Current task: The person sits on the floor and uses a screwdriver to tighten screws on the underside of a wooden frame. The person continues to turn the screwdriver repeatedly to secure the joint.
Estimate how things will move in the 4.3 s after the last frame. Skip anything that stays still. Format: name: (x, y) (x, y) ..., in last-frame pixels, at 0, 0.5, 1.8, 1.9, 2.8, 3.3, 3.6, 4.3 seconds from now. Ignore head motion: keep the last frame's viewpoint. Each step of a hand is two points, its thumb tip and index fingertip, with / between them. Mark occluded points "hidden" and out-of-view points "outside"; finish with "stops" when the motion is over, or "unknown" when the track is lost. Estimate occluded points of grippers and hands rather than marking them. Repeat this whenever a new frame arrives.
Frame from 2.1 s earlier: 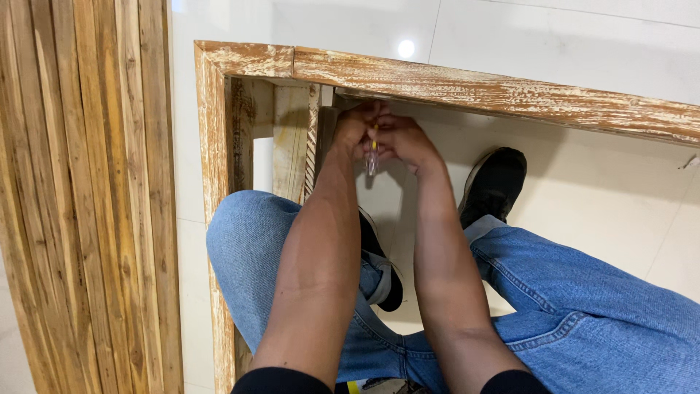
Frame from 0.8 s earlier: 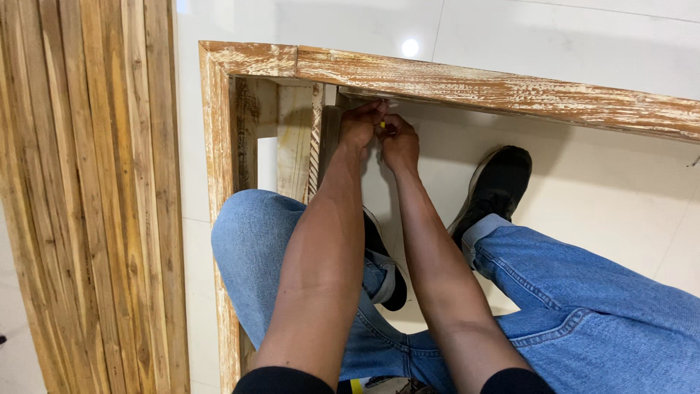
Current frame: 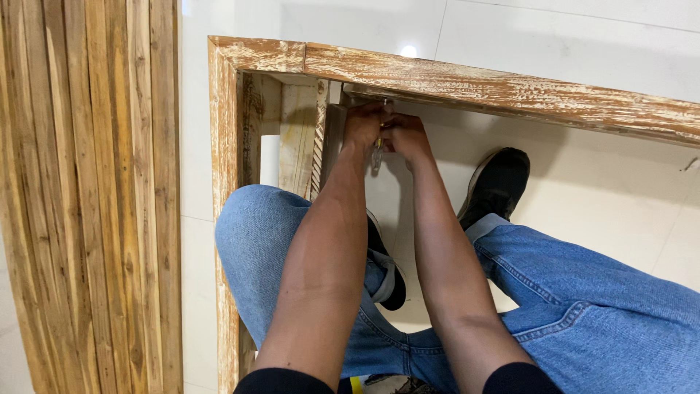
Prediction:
screwdriver with clear and yellow handle: (380, 142) (379, 141) (382, 127) (382, 130) (372, 134) (376, 146) (365, 136) (374, 142)
left hand: (387, 105)/(390, 105) (390, 104)/(393, 110) (385, 100)/(385, 104) (384, 99)/(386, 105) (384, 113)/(377, 119) (365, 143)/(361, 142) (371, 138)/(363, 140) (372, 120)/(364, 124)
right hand: (380, 123)/(377, 127) (366, 127)/(370, 132) (387, 124)/(379, 116) (389, 119)/(377, 113) (377, 113)/(371, 118) (382, 114)/(377, 121) (371, 119)/(367, 124) (370, 131)/(363, 122)

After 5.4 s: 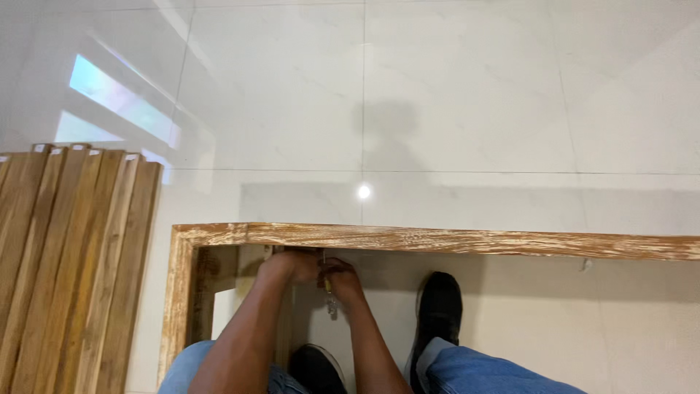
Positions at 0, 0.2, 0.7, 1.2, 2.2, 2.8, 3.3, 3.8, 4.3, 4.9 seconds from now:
screwdriver with clear and yellow handle: (327, 285) (335, 296) (326, 293) (334, 283) (325, 268) (334, 276) (346, 264) (326, 278) (336, 271) (338, 266)
left hand: (327, 270)/(321, 273) (330, 272)/(325, 268) (325, 273)/(323, 267) (322, 271)/(316, 269) (311, 274)/(303, 280) (329, 275)/(324, 278) (342, 261)/(352, 262) (332, 274)/(329, 267) (337, 269)/(338, 261) (339, 261)/(341, 253)
right hand: (329, 269)/(324, 266) (330, 270)/(327, 265) (334, 272)/(326, 260) (329, 261)/(321, 258) (328, 258)/(320, 255) (328, 260)/(321, 265) (335, 264)/(339, 258) (324, 290)/(323, 286) (336, 291)/(334, 271) (339, 287)/(334, 268)

